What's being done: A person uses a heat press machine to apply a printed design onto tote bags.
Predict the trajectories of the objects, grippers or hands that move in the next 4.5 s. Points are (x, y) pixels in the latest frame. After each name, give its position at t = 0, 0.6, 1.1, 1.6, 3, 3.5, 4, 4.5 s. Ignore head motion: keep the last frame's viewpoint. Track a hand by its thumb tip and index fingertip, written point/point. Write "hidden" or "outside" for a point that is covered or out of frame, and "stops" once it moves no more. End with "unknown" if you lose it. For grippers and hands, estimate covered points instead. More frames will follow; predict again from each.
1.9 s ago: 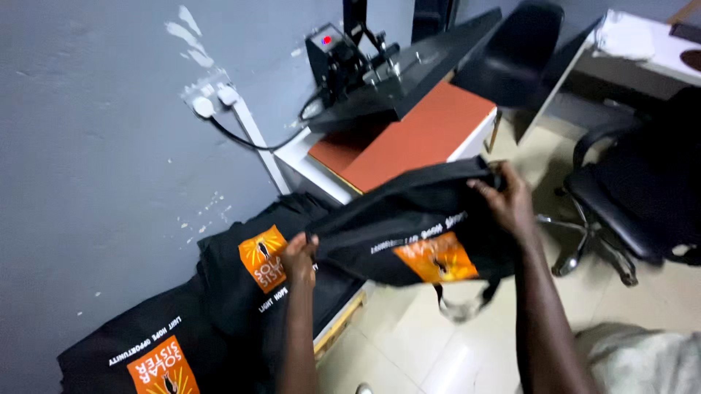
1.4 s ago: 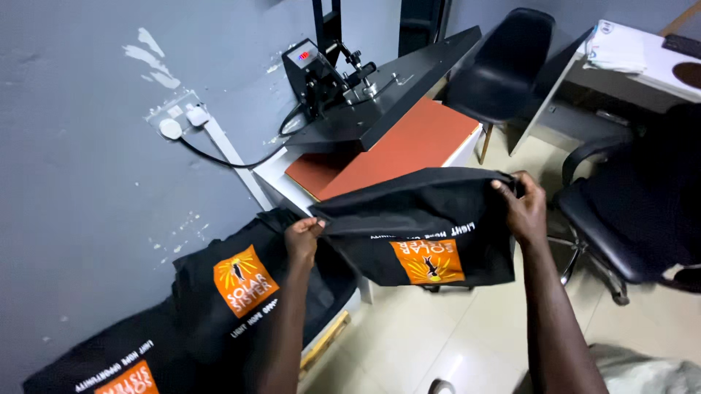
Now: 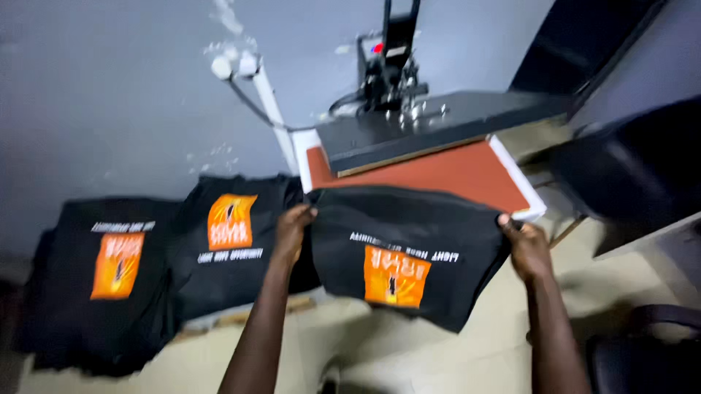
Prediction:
black tote bag with orange logo: (403, 254) (429, 272) (443, 286) (460, 260) (435, 281) (408, 287) (437, 295) (459, 279)
left hand: (318, 211)/(317, 207) (319, 227)/(321, 241) (355, 268)/(337, 249) (389, 277)/(376, 259) (387, 248)/(382, 245) (359, 256)/(355, 255) (350, 268)/(352, 271) (364, 282)/(352, 273)
right hand: (503, 218)/(499, 233) (519, 206)/(525, 231) (518, 204)/(523, 222) (514, 215)/(506, 216) (503, 263)/(508, 248) (488, 283)/(485, 274) (520, 249)/(524, 245) (566, 221)/(573, 216)

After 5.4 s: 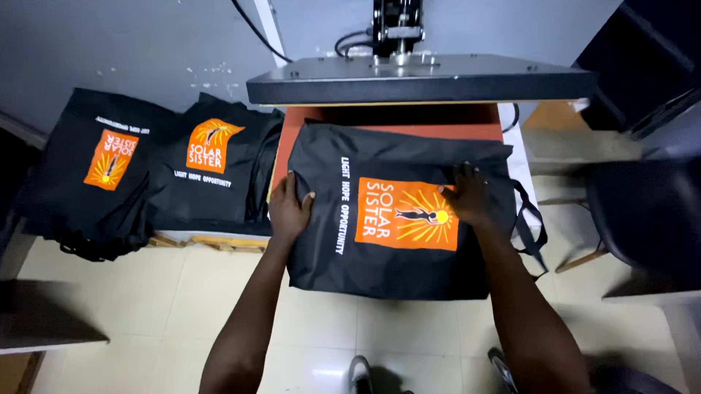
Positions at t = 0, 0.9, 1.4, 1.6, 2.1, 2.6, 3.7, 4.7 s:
black tote bag with orange logo: (400, 212) (400, 208) (412, 190) (415, 190) (388, 171) (414, 164) (400, 159) (400, 167)
left hand: (313, 192)/(291, 172) (299, 206)/(305, 213) (302, 235)/(300, 221) (313, 220)/(312, 202) (287, 197)/(266, 202) (330, 191)/(320, 183) (302, 176)/(295, 183) (307, 181)/(291, 177)
right hand: (438, 188)/(455, 170) (487, 239)/(487, 255) (543, 210)/(544, 186) (522, 219)/(541, 198) (506, 192)/(516, 187) (520, 207)/(518, 218) (499, 181)/(508, 168) (495, 193)/(506, 181)

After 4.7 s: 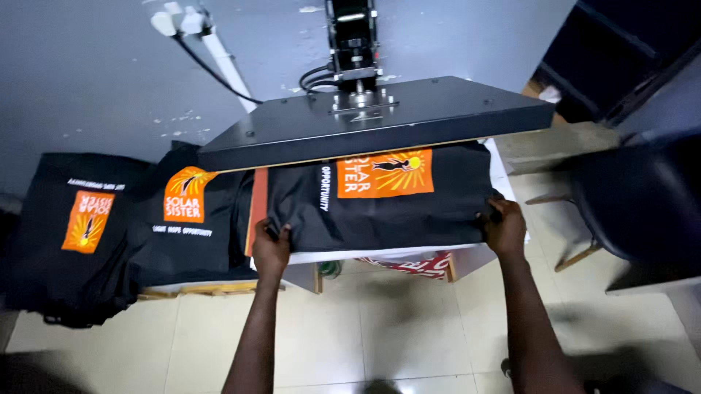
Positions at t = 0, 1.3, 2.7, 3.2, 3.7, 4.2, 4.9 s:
black tote bag with orange logo: (380, 197) (379, 194) (384, 261) stops
black heat press lid with lever handle: (370, 118) (370, 118) (356, 115) (365, 119) (363, 149) (366, 172) (367, 174)
left hand: (286, 225)/(269, 223) (314, 247)/(296, 227) outside outside outside (362, 187)/(353, 187) (374, 209)/(371, 207)
right hand: (478, 213)/(487, 199) (441, 230)/(446, 215) outside outside (351, 6)/outside (389, 191)/(392, 180) (363, 220)/(371, 214)

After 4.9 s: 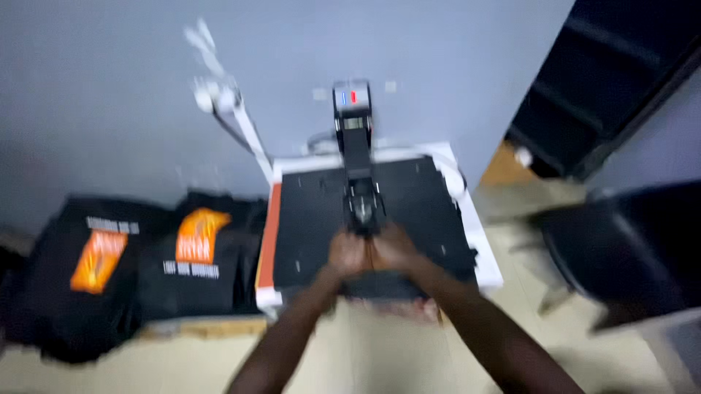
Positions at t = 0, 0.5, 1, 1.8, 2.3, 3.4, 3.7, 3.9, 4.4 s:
black heat press lid with lever handle: (367, 219) (364, 217) (366, 203) (365, 216) stops
left hand: (374, 249)/(371, 248) (365, 233)/(357, 235) (365, 248)/(364, 253) (367, 256)/(361, 249) (368, 256)/(364, 237) (371, 253)/(366, 249) (367, 253)/(368, 249) (370, 255)/(366, 256) (369, 260)/(362, 243)
right hand: (365, 257)/(372, 252) (360, 231)/(364, 229) (382, 222)/(373, 227) (358, 245)/(360, 253) (362, 246)/(362, 232) (364, 259)/(368, 252) (364, 256)/(360, 247) stops

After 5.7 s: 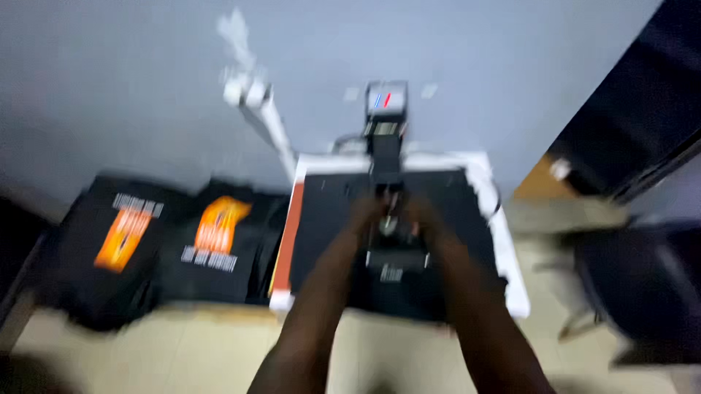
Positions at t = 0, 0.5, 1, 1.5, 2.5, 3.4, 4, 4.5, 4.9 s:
black tote bag with orange logo: (394, 304) (394, 304) (394, 304) (394, 304) (394, 304) (396, 249) (405, 260) (407, 274) (409, 283)
black heat press lid with lever handle: (389, 230) (394, 242) (394, 223) (395, 190) (404, 188) stops
left hand: (388, 201)/(384, 205) (391, 196)/(387, 197) (389, 60)/(390, 83) outside (413, 60)/(412, 27) (424, 308)/(403, 270) (412, 313)/(395, 298) (345, 325)/(310, 309) (332, 313)/(329, 316)
right hand: (397, 237)/(402, 238) (379, 223)/(396, 230) (392, 72)/(412, 101) (415, 7)/outside (416, 55)/(418, 25) (418, 331)/(419, 285) (418, 323)/(419, 327) (403, 312)/(410, 298) (443, 258)/(464, 244)

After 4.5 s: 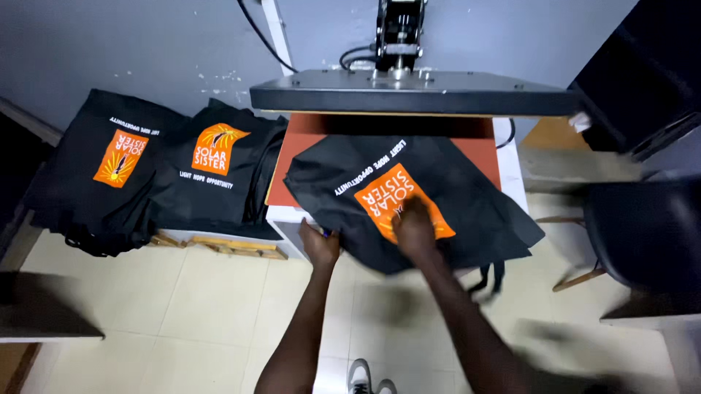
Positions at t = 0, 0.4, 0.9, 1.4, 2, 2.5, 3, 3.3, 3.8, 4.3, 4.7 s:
black tote bag with orange logo: (403, 202) (403, 211) (366, 199) (259, 228) (128, 191) (66, 164) (37, 163) (35, 152) (67, 139) (119, 158) (123, 155)
left hand: (337, 233)/(304, 218) (325, 226)/(322, 227) (301, 214)/(299, 211) (170, 265)/(167, 254) (22, 208)/(26, 203) outside outside outside (46, 98)/(44, 86) (117, 133)/(118, 116) (127, 134)/(126, 114)
right hand: (395, 218)/(403, 208) (439, 170)/(462, 157) (418, 196)/(424, 190) (334, 220)/(334, 204) (215, 176)/(216, 170) (144, 159)/(151, 159) (135, 156)/(135, 156) (94, 163)/(94, 159) (125, 128)/(137, 127) (150, 145)/(166, 132) (159, 141)/(171, 131)

